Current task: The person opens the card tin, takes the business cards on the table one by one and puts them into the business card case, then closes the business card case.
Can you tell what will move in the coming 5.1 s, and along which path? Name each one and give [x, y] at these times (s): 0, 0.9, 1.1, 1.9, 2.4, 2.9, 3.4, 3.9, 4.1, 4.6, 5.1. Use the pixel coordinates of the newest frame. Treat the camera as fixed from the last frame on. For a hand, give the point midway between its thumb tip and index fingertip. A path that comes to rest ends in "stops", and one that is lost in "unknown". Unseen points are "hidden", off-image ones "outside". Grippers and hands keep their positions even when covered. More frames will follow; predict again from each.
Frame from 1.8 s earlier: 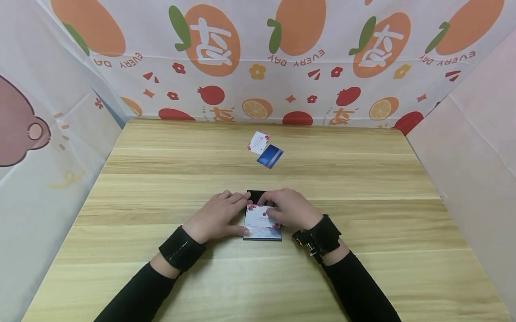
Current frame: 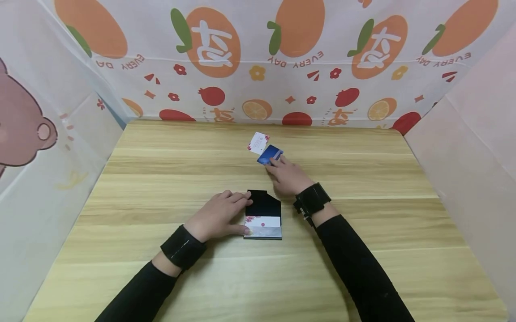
blue VIP card: [270, 156] [290, 190] [290, 191] [294, 189] [295, 185] [288, 195] [291, 193] [288, 193] [287, 192] [276, 195] [263, 212]
right hand: [254, 173] [280, 187] [281, 188] [288, 194] [283, 188] [275, 197] [280, 197] [279, 188] [278, 185] [269, 190] [257, 204]

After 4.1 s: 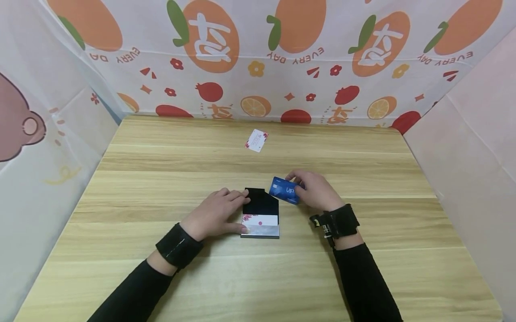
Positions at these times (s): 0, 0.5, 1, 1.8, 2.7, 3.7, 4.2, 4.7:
blue VIP card: [285, 191] [274, 194] [261, 211] [260, 220] stops
white floral business card: [256, 140] [256, 140] [256, 140] [256, 140] [256, 140] [256, 139] [280, 172] [290, 190]
right hand: [276, 184] [267, 189] [255, 203] [252, 214] [250, 219] [240, 156] [256, 183] [276, 185]

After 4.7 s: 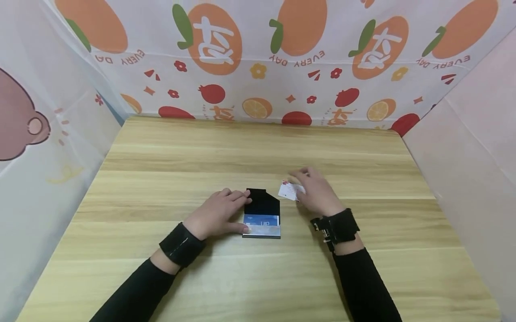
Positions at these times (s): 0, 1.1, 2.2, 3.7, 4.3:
white floral business card: [291, 191] [294, 183] [291, 192] [261, 215] [260, 222]
right hand: [278, 186] [286, 186] [282, 194] [253, 209] [251, 217]

